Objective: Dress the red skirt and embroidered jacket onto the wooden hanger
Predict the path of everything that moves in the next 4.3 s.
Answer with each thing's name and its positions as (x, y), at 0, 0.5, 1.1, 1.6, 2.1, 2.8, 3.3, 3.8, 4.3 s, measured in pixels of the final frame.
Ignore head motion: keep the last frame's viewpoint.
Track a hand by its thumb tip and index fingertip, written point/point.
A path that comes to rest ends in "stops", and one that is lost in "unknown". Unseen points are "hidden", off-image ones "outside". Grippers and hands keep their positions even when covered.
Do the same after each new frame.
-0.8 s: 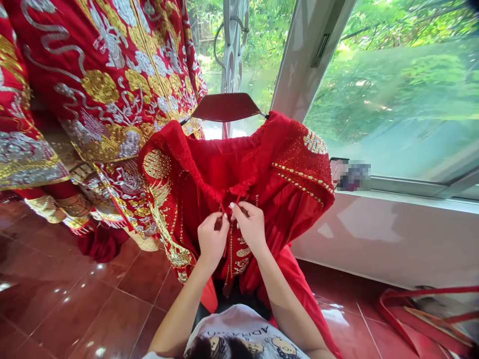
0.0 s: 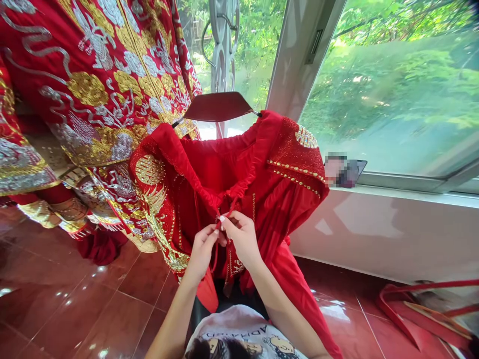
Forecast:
left hand: (219, 229)/(226, 229) (226, 220)/(226, 218) (218, 215)/(212, 207) (214, 220)/(206, 214) (198, 216)/(203, 214) (210, 215)/(207, 207) (220, 209)/(213, 217) (128, 161)/(120, 167) (221, 177)/(209, 164)
right hand: (221, 216)/(220, 221) (220, 221)/(220, 228) (216, 222)/(220, 231) (217, 219)/(220, 229) (216, 223)/(218, 234) (226, 224)/(231, 237) (234, 215)/(237, 204) (284, 165)/(279, 166) (252, 174)/(246, 173)

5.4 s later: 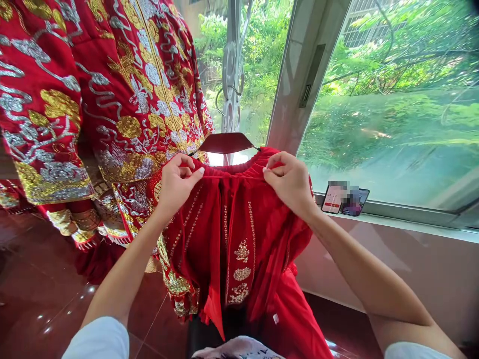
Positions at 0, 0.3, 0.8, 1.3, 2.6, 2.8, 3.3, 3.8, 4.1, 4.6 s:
left hand: (207, 172)/(197, 172) (203, 193)/(200, 195) (228, 174)/(225, 177) (222, 184)/(222, 186) (213, 178)/(208, 180) (215, 180)/(209, 181) (215, 180)/(210, 182) (208, 180)/(204, 183) (215, 179)/(216, 176) (228, 180)/(230, 186)
right hand: (263, 171)/(267, 173) (259, 181)/(252, 165) (234, 167)/(246, 132) (228, 178)/(221, 151) (248, 178)/(241, 160) (249, 176)/(238, 171) (258, 176)/(248, 168) (267, 175)/(253, 174) (253, 192)/(257, 180) (236, 193)/(231, 183)

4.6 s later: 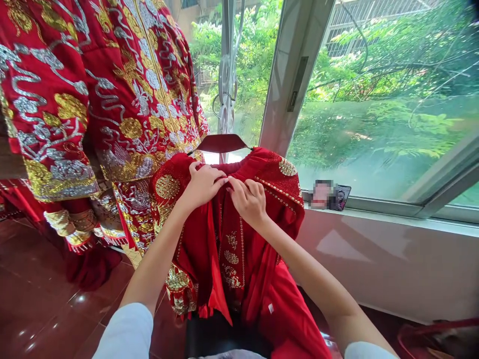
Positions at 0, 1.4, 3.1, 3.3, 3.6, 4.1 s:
left hand: (225, 178)/(227, 183) (212, 176)/(212, 179) (179, 149)/(179, 162) (170, 147)/(173, 156) (192, 209)/(190, 207) (210, 217)/(215, 217)
right hand: (233, 189)/(228, 180) (244, 173)/(249, 157) unknown

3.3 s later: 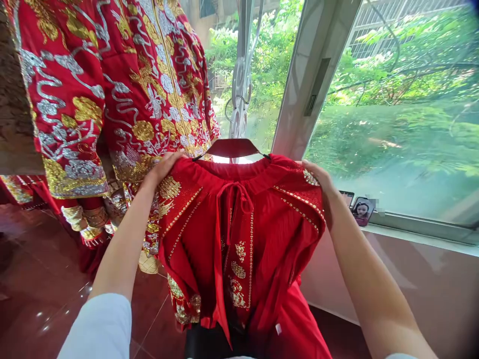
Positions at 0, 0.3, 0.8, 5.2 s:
red skirt with drawstring: (239, 233) (239, 231) (239, 231) (229, 231)
red jacket with gold embroidery: (298, 329) (298, 329) (298, 329) (91, 297)
left hand: (180, 148)/(183, 158) (198, 213)/(197, 211) (217, 223)/(222, 222) unknown
right hand: (303, 157)/(287, 168) (285, 214)/(285, 214) (252, 233)/(248, 227) (105, 217)/(72, 246)

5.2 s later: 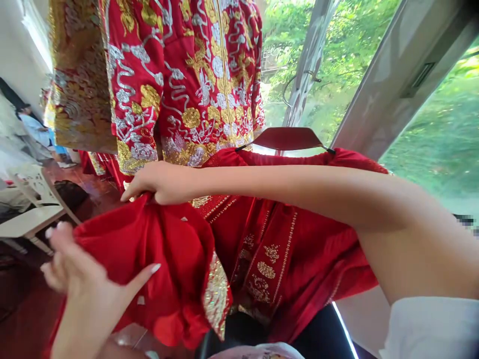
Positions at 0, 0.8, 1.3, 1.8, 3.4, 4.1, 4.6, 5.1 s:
red jacket with gold embroidery: (153, 264) (149, 218) (185, 197) (191, 188) (230, 207) (232, 210) (231, 211) (231, 216)
right hand: (157, 194)/(133, 213) (218, 160)/(233, 152) (216, 156)/(219, 158) (228, 119)/(224, 120) unknown

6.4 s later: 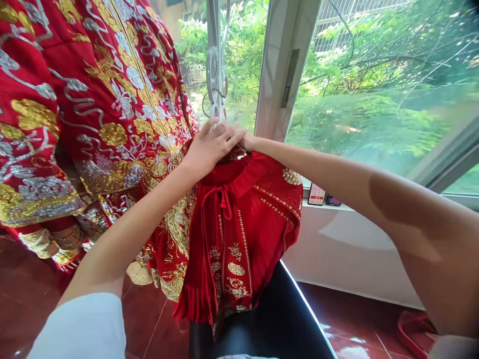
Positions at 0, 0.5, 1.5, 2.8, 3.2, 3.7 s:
red jacket with gold embroidery: (176, 224) (186, 233) (186, 232) (185, 225) (190, 224) (190, 230)
left hand: (223, 158)/(248, 129) (232, 145)/(235, 140) (242, 147)/(247, 151) (241, 142)/(246, 143) (242, 134)/(243, 132) (242, 134)/(244, 127)

